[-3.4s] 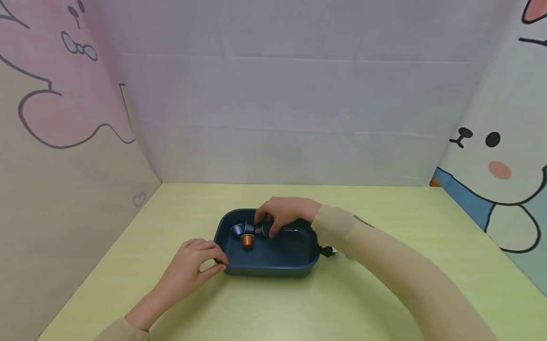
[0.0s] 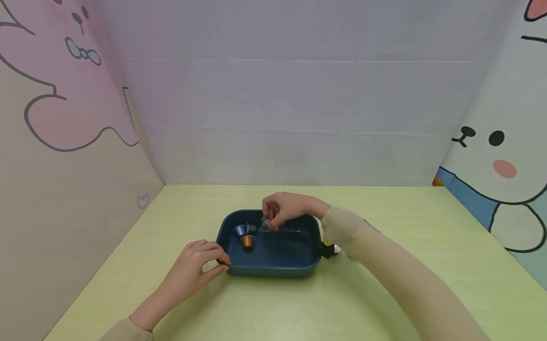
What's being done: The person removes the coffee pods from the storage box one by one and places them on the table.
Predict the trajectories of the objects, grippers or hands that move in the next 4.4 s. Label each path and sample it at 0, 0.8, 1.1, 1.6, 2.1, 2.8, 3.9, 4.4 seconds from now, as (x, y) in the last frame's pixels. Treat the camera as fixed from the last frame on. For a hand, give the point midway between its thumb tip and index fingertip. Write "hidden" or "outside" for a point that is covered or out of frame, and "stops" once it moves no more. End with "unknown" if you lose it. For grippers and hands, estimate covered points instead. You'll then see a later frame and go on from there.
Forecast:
dark coffee pod with silver lid: (267, 224) (273, 221) (276, 220) (278, 215) (281, 217) (290, 214) (313, 219) (323, 222)
right hand: (266, 223) (271, 219) (275, 218) (274, 214) (277, 215) (284, 212) (307, 217) (315, 219)

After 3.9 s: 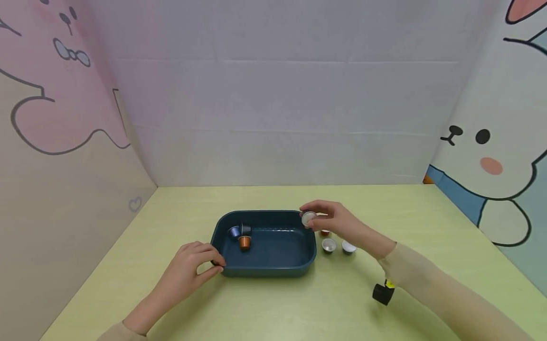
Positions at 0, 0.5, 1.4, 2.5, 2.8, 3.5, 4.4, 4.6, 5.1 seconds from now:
dark coffee pod with silver lid: (309, 219) (318, 221) (337, 229) (358, 223) (362, 221) (362, 225) stops
right hand: (302, 216) (311, 219) (330, 229) (355, 225) (358, 221) (359, 225) (359, 229) (359, 228) (361, 225)

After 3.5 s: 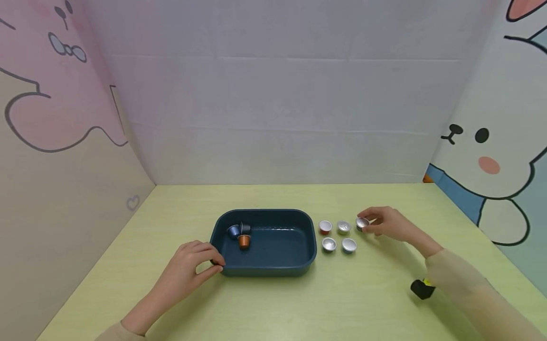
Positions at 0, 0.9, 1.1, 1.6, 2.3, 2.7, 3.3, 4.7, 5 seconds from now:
right hand: (359, 224) (359, 228) (360, 227) (361, 224) (360, 217) (352, 206) (330, 201) (249, 205) (240, 212)

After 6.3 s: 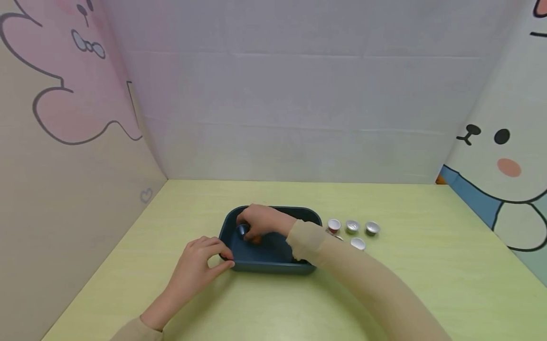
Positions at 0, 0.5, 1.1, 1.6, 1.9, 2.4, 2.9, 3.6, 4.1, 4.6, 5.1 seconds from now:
blue coffee pod: (244, 230) (244, 230) (247, 218) (249, 211) (250, 205) (259, 203) (278, 202) (312, 203) (331, 211) (356, 222) (369, 232)
right hand: (239, 234) (239, 234) (243, 220) (244, 215) (247, 208) (256, 204) (275, 204) (307, 206) (328, 212) (352, 223) (365, 233)

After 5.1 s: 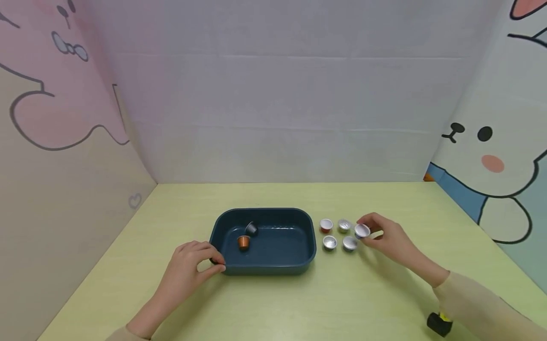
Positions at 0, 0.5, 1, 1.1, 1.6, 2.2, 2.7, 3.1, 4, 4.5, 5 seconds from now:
blue coffee pod: (362, 231) (368, 239) (370, 243) stops
right hand: (357, 231) (364, 240) (366, 245) (365, 245) (365, 247) (365, 244) (367, 234) (366, 219) (334, 194) (309, 188) unknown

